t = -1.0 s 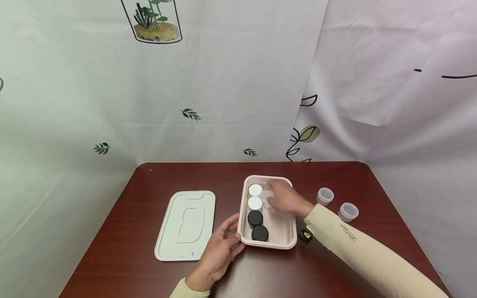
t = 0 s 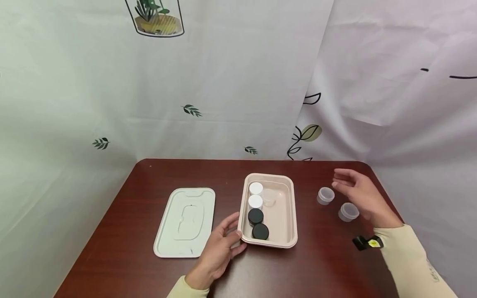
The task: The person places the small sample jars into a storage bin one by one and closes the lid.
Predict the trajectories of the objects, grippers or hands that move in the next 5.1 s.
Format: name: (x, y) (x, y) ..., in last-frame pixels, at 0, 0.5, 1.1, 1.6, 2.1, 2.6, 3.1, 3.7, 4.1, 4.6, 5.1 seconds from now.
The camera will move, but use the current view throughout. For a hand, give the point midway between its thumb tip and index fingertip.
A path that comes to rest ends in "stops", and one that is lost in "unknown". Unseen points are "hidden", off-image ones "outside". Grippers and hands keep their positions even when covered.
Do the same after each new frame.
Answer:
small clear plastic jar: (348, 213) (348, 213) (350, 213) (349, 213) (349, 208) (332, 191) (302, 186) (283, 191) (275, 199) (270, 204) (270, 206)
right hand: (332, 178) (350, 194) (351, 210) (349, 212) (350, 205) (331, 189) (301, 184) (280, 191) (271, 198) (266, 206) (266, 208)

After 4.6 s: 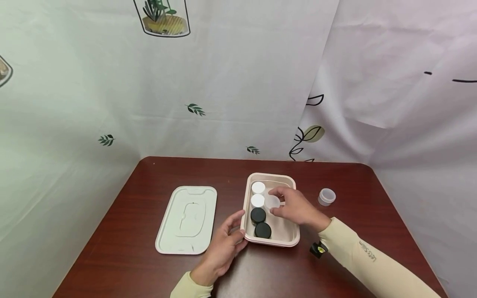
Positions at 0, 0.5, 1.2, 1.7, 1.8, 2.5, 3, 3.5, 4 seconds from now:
right hand: (268, 205) (267, 208) (266, 206) (266, 205) (267, 201) (283, 177) (311, 172) (328, 176) (328, 186)

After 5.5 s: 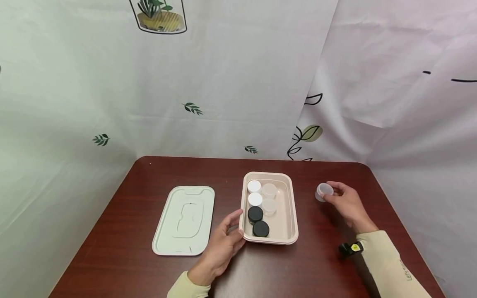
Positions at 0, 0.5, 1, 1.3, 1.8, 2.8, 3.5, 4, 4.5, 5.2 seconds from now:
small clear plastic jar: (323, 192) (319, 182) (303, 185) (294, 190) (282, 202) (271, 215) (268, 218) stops
left hand: (239, 223) (239, 222) (239, 222) (239, 221) (239, 222) (239, 222) (239, 223) (240, 223) (213, 214) (155, 219)
right hand: (323, 190) (318, 179) (300, 182) (291, 189) (278, 203) (268, 218) (268, 222) (267, 213) (246, 210) (204, 233)

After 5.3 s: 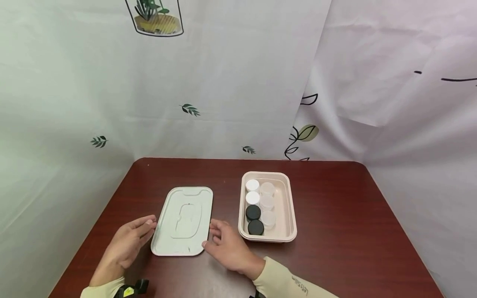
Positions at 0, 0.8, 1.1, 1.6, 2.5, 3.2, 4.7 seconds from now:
white rectangular bin lid: (183, 220) (184, 222) (185, 222) (185, 209) (235, 191) (255, 179) (271, 185)
left hand: (147, 221) (152, 230) (153, 232) (152, 219) (202, 197) (222, 187) (236, 182)
right hand: (201, 234) (202, 237) (203, 236) (206, 224) (260, 181) (283, 169) (299, 186)

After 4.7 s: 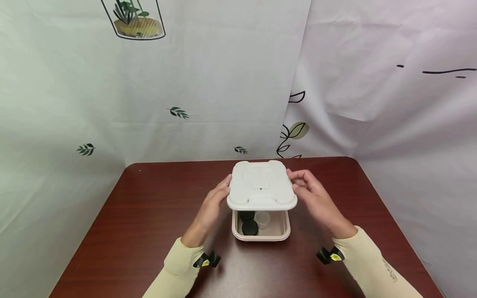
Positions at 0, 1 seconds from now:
white rectangular bin lid: (261, 185) (258, 204)
left hand: (226, 184) (231, 202)
right hand: (289, 185) (276, 203)

